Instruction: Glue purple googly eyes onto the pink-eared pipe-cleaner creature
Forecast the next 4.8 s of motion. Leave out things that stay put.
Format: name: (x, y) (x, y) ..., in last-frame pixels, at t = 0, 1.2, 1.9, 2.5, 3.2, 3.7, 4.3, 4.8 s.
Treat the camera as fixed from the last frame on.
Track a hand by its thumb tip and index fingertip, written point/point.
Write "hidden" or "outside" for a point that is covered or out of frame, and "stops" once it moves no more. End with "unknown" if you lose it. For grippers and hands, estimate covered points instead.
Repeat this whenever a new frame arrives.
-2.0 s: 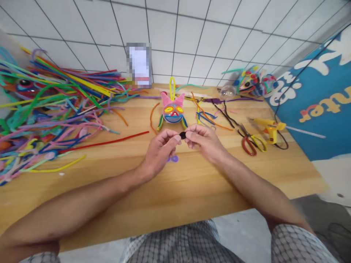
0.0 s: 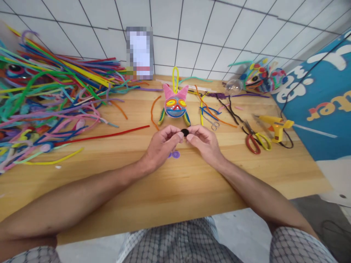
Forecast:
small black pipe-cleaner coil: (185, 132) (186, 135) (185, 134) (182, 140) (185, 139) (187, 128) (202, 111) (205, 112)
left hand: (186, 135)/(180, 139) (188, 142)/(181, 142) (187, 138)/(180, 138) (183, 145)/(181, 147) (187, 146)/(180, 147) (187, 130)/(179, 135) (209, 105)/(195, 114) (215, 111)/(197, 119)
right hand: (185, 135)/(184, 134) (195, 136)/(186, 135) (190, 136)/(186, 136) (185, 137)/(186, 141) (188, 135)/(188, 138) (192, 125)/(193, 130) (203, 109)/(201, 111) (209, 112)/(203, 102)

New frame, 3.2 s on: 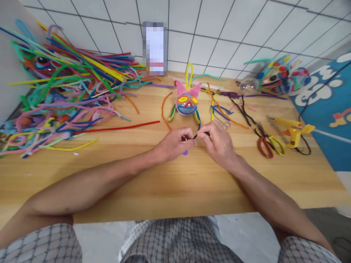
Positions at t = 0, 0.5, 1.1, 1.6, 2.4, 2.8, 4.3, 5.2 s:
small black pipe-cleaner coil: (195, 137) (200, 125) (221, 107) (225, 108) (226, 86) (225, 96) (227, 93) (222, 94)
left hand: (197, 143)/(189, 144) (200, 127)/(191, 131) (234, 100)/(213, 111) (238, 107)/(213, 116) (248, 73)/(221, 91) (236, 93)/(224, 101) (225, 98)/(229, 104) (219, 95)/(222, 102)
right hand: (199, 132)/(198, 136) (205, 123)/(205, 127) (222, 106)/(218, 108) (228, 109)/(223, 98) (225, 91)/(221, 84) (226, 99)/(223, 102) (228, 99)/(227, 108) (225, 97)/(223, 106)

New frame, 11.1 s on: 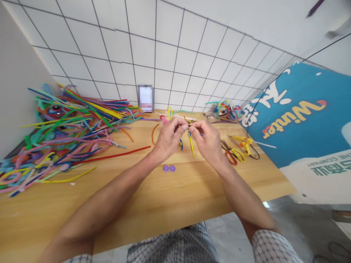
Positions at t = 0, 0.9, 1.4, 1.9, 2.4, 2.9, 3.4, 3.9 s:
small black pipe-cleaner coil: (189, 126) (192, 129) (192, 132) (192, 134) (193, 136) (192, 139) (193, 137) (191, 142)
left hand: (188, 125)/(186, 129) (194, 129)/(189, 132) (193, 132)/(188, 137) (194, 132)/(189, 135) (195, 137)/(191, 140) (194, 144)/(189, 145) (193, 140)/(190, 142) (191, 143)/(187, 148)
right hand: (189, 127)/(190, 131) (191, 131)/(193, 123) (191, 134)/(189, 132) (192, 134)/(191, 134) (193, 137)/(192, 137) (192, 142)/(191, 138) (193, 139)/(193, 136) (190, 141)/(188, 143)

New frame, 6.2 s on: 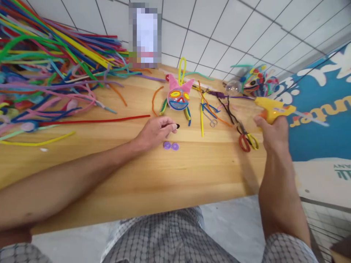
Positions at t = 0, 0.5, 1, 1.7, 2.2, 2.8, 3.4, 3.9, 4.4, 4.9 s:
yellow hot glue gun: (274, 108) (211, 114) (206, 118) (204, 119) (204, 118) (204, 119) (203, 120) (204, 120) (207, 117) (281, 117)
right hand: (252, 114)/(251, 120) (205, 121)/(209, 121) (206, 125)/(207, 123) (208, 126)/(209, 127) (207, 126)/(209, 127) (207, 126)/(210, 128) (206, 127)/(207, 127) (207, 127)/(209, 128) (206, 125)/(209, 127) (269, 123)/(272, 121)

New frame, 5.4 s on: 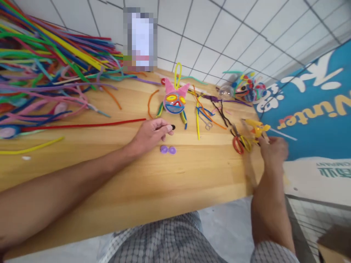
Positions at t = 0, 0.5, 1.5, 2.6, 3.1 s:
small black pipe-cleaner coil: (173, 127) (174, 130) (178, 135) stops
left hand: (173, 127)/(170, 131) (173, 131)/(172, 136) (177, 136)/(176, 140) (179, 138)/(177, 140) (176, 138)/(177, 140)
right hand: (259, 134)/(263, 137) (180, 134)/(181, 136) (178, 137)/(180, 140) (179, 138)/(181, 141) (181, 139)/(182, 142)

